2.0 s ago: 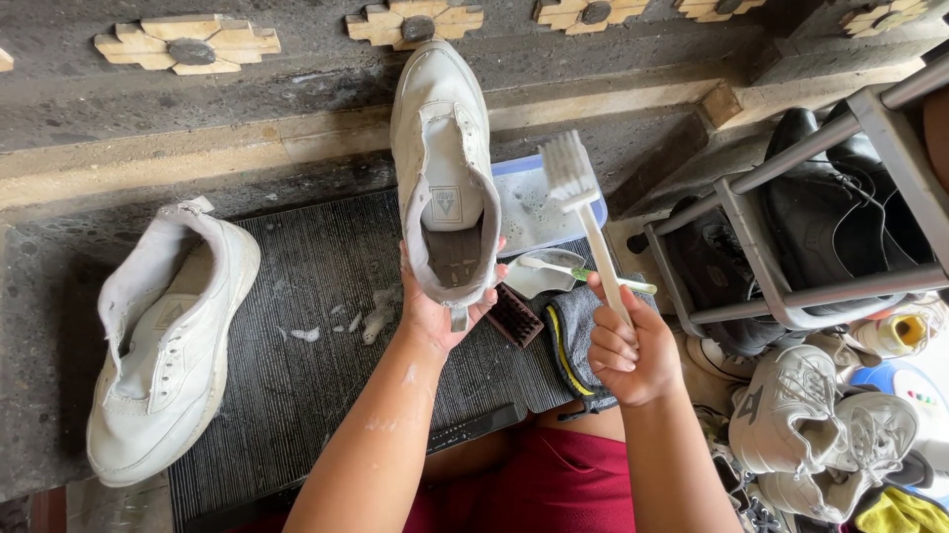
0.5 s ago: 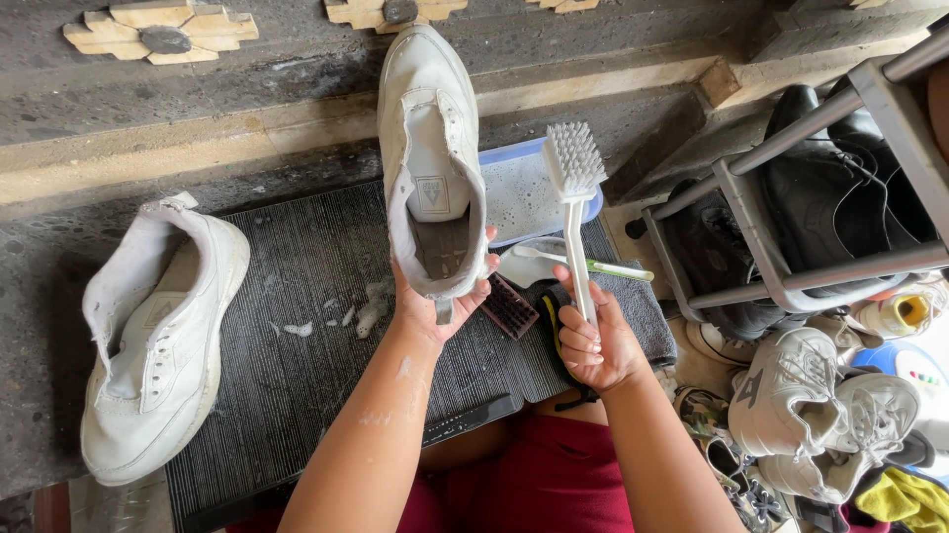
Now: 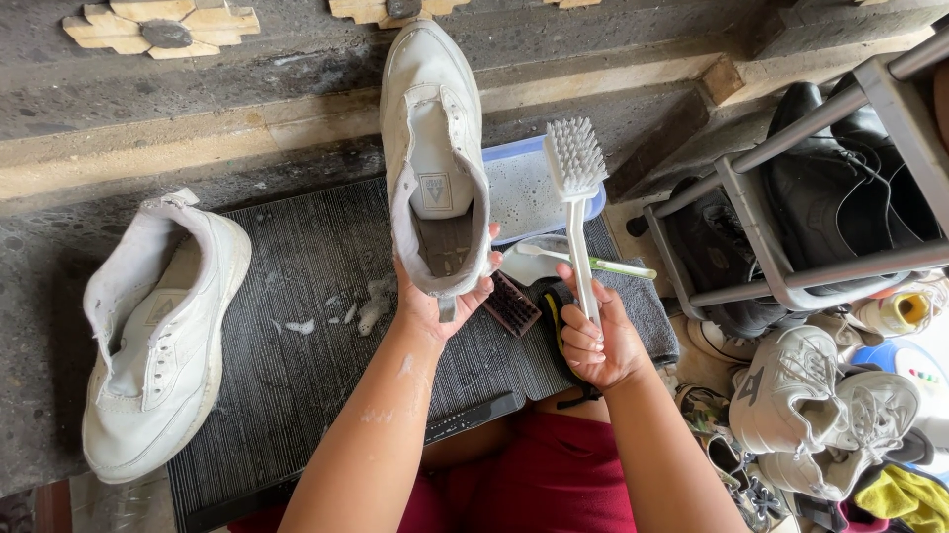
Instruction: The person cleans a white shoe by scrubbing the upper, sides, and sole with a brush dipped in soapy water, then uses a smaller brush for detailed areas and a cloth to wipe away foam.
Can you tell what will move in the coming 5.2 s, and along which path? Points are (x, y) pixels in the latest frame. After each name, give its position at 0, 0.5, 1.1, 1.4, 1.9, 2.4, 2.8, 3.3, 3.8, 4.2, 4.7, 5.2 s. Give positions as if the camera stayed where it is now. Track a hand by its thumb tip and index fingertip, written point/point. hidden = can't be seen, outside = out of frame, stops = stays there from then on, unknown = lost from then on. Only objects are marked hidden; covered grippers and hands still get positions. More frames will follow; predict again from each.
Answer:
white laceless sneaker: (436, 163) (434, 161) (435, 162) (436, 162) (438, 160) (434, 159) (433, 161) (439, 162) (375, 156) (356, 188) (371, 190) (381, 187)
white long-handled scrub brush: (577, 212) (575, 210) (574, 210) (573, 211) (572, 210) (576, 207) (582, 208) (566, 212) (610, 213) (621, 223) (396, 123) (382, 138)
left hand: (398, 228)/(473, 223) (401, 225)/(476, 222) (404, 226)/(475, 223) (402, 225)/(477, 222) (404, 223)/(476, 221) (403, 223)/(476, 221) (402, 222)/(477, 219) (410, 224)/(481, 221) (350, 236)/(400, 216) (302, 252)/(395, 242) (322, 253)/(401, 229) (331, 243)/(415, 212)
right hand: (597, 284)/(558, 266) (596, 285)/(557, 266) (596, 285)/(557, 268) (596, 284)/(557, 267) (597, 282)/(558, 261) (598, 285)/(559, 265) (601, 286)/(563, 275) (598, 285)/(559, 272) (629, 287)/(593, 270) (636, 295)/(603, 278) (485, 217)/(469, 163) (476, 235)/(463, 178)

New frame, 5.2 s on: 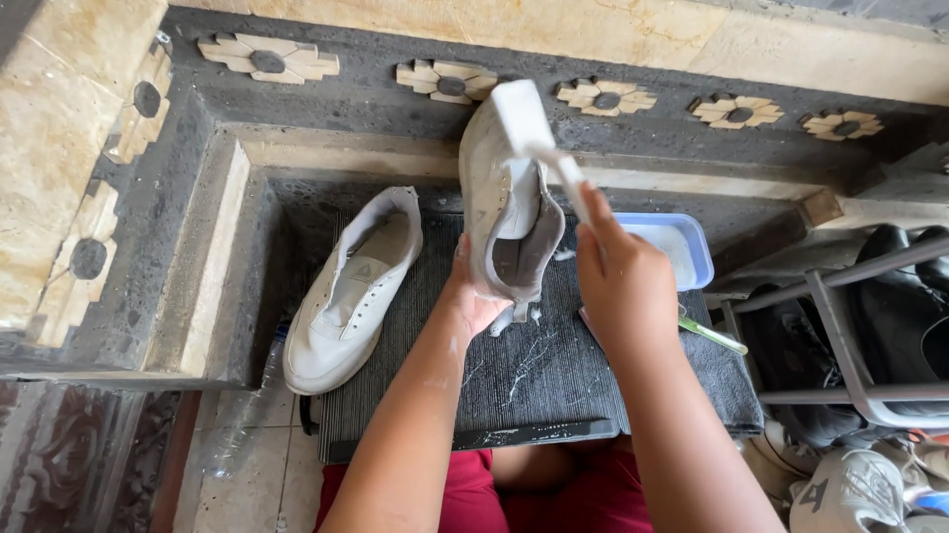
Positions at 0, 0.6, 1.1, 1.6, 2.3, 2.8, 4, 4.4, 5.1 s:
white laceless sneaker: (506, 197) (506, 196) (504, 192) (500, 194) (508, 193) (505, 198) (494, 169) (507, 173) (503, 172)
white long-handled scrub brush: (546, 151) (563, 159) (554, 169) (537, 156) (572, 156) (539, 146) (559, 182) (555, 216) (551, 206)
left hand: (462, 226)/(519, 226) (468, 232)/(518, 224) (472, 222)/(523, 218) (481, 220)/(528, 207) (478, 225)/(523, 219) (480, 229)/(525, 226) (502, 232)/(466, 202) (496, 231)/(469, 203) (511, 244)/(475, 204)
right hand: (593, 234)/(593, 192) (578, 245)/(587, 201) (564, 259)/(572, 213) (562, 243)/(569, 200) (601, 219)/(600, 184) (573, 224)/(572, 179) (592, 276)/(600, 234) (554, 313)/(567, 264) (554, 294)/(580, 245)

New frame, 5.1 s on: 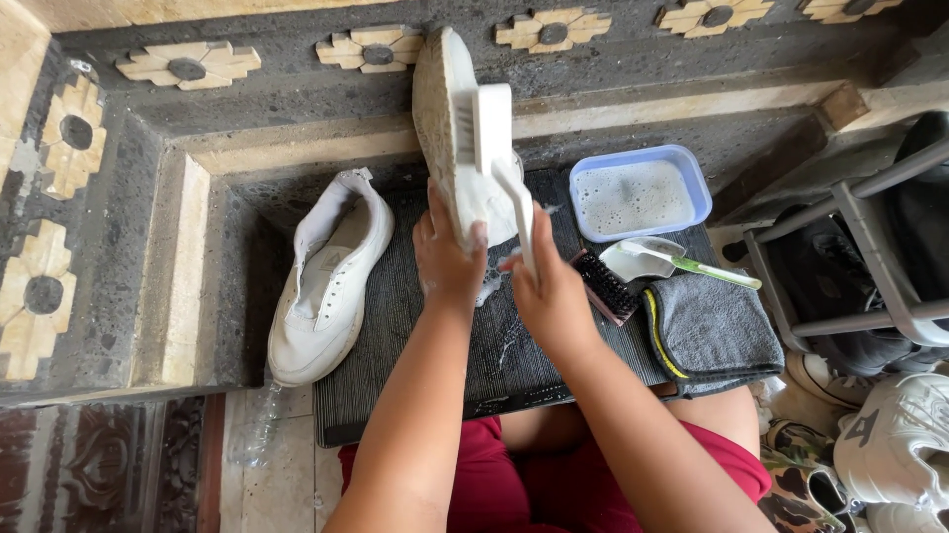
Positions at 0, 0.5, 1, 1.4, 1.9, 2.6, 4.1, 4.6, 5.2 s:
white laceless sneaker: (455, 145) (456, 138) (461, 139) (458, 135) (454, 139) (456, 166) (412, 204) (403, 174) (397, 190)
white long-handled scrub brush: (504, 175) (486, 180) (506, 254) (501, 192) (521, 249) (525, 260) (580, 237) (584, 238) (569, 245)
left hand: (478, 221)/(433, 185) (497, 234)/(437, 183) (500, 240)/(439, 185) (498, 238)/(436, 183) (483, 238)/(428, 182) (489, 228)/(413, 180) (455, 256)/(429, 205) (463, 243)/(426, 193) (431, 235)/(398, 194)
right hand: (522, 271)/(544, 212) (503, 290)/(493, 225) (517, 326)/(523, 266) (518, 267)/(520, 212) (541, 309)/(540, 258) (542, 325)/(545, 271) (581, 305)/(598, 262) (582, 308)/(601, 261) (588, 303)/(583, 269)

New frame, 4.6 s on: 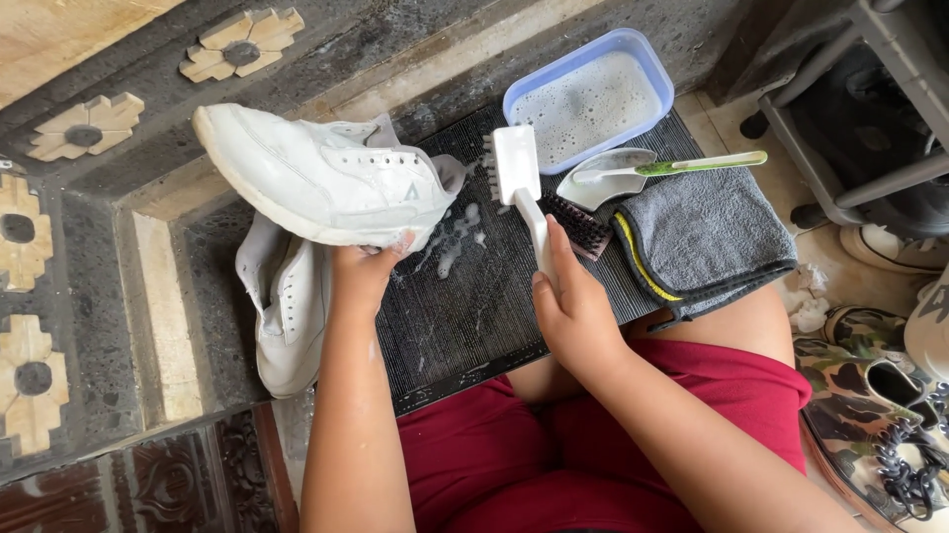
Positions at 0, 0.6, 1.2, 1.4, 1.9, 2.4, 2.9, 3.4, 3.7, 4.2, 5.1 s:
white laceless sneaker: (334, 182) (332, 201) (330, 198) (329, 198) (330, 187) (329, 194) (329, 195) (361, 193) (380, 198) (416, 201) (431, 204)
white long-handled scrub brush: (525, 200) (514, 210) (515, 213) (517, 213) (505, 229) (493, 216) (482, 280) (485, 291) (472, 248) (464, 283) (499, 181)
left hand: (417, 234)/(368, 192) (372, 241)/(345, 200) (349, 238)/(342, 206) (341, 233)/(338, 196) (325, 215)/(334, 182) (264, 209)/(308, 172) (274, 192)/(303, 148) (323, 204)/(371, 153) (348, 190)/(416, 144) (371, 182)/(467, 199) (406, 182)/(451, 186)
right hand: (540, 278)/(553, 218) (545, 272)/(541, 230) (546, 272)/(543, 231) (547, 270)/(545, 230) (534, 281)/(531, 241) (527, 278)/(521, 234) (512, 362)/(511, 297) (514, 367)/(516, 312) (512, 341)/(521, 288) (516, 355)/(511, 311) (524, 254)/(531, 205)

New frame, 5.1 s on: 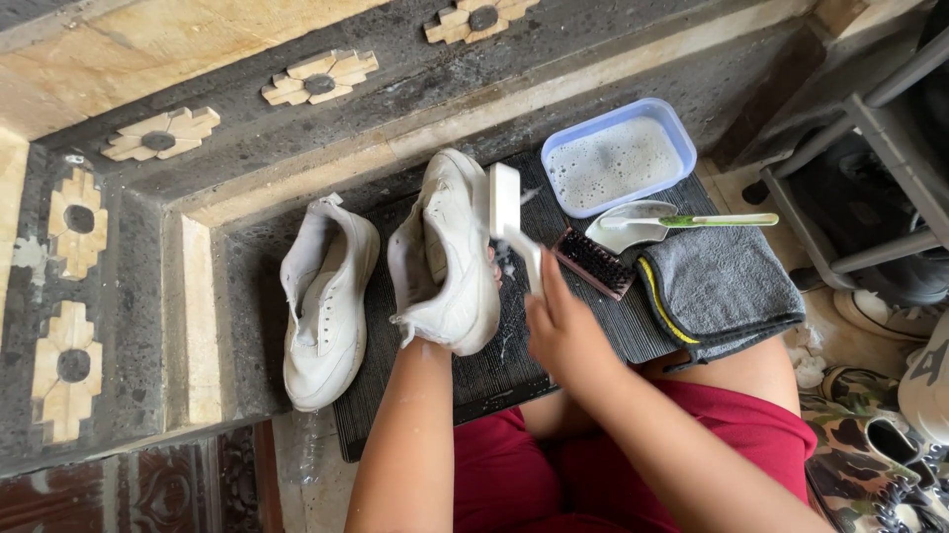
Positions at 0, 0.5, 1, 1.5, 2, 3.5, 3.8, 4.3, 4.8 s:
white laceless sneaker: (445, 252) (441, 216) (452, 232) (450, 223) (467, 192) (480, 201) (478, 202) (478, 197) (492, 199)
white long-handled scrub brush: (515, 237) (526, 263) (545, 241) (475, 174) (410, 207) (470, 130) (468, 130) (429, 144) (432, 201)
left hand: (426, 231)/(467, 237) (401, 206)/(434, 201) (372, 270)/(382, 252) (474, 283)/(419, 264) (487, 286)/(437, 254) (503, 281)/(453, 250) (501, 280)/(450, 250) (511, 282)/(453, 246) (515, 280)/(456, 242)
right hand: (535, 306)/(542, 261) (547, 338)/(552, 282) (564, 310)/(574, 260) (510, 226)/(506, 170) (461, 258)/(438, 209) (507, 188)/(504, 140) (509, 193)/(499, 143) (484, 202)/(456, 158) (484, 176)/(447, 162)

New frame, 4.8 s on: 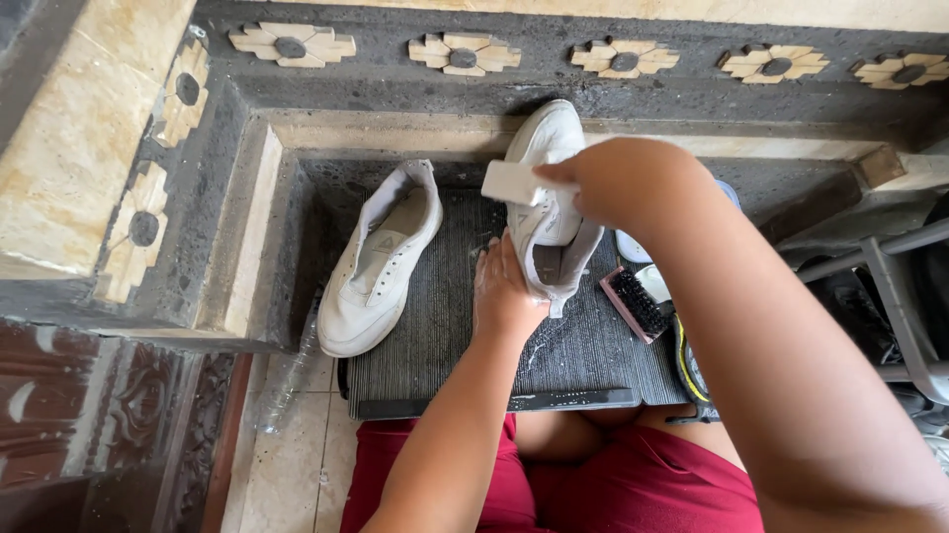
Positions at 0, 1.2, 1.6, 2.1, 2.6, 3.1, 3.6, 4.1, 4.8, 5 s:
white laceless sneaker: (552, 207) (544, 191) (543, 185) (538, 175) (541, 180) stops
white long-handled scrub brush: (526, 185) (601, 193) (606, 246) (600, 264) (607, 192) (595, 300) (602, 304) (593, 313) (597, 307) (590, 321)
left hand: (552, 288)/(512, 234) (557, 274)/(508, 225) (563, 272)/(507, 220) (560, 275)/(520, 239) (553, 270)/(527, 243) (543, 267)/(531, 254) (537, 265)/(528, 253) (540, 266)/(529, 254) (554, 284)/(506, 223) (543, 289)/(506, 222)
right hand: (590, 178)/(552, 155) (612, 241)/(629, 207) (624, 299)/(634, 258) (615, 325)/(630, 278) (611, 258)/(633, 212) (598, 364)/(618, 319) (617, 372)/(619, 332) (612, 378)/(617, 334) (591, 362)/(614, 324) (593, 383)/(609, 343)

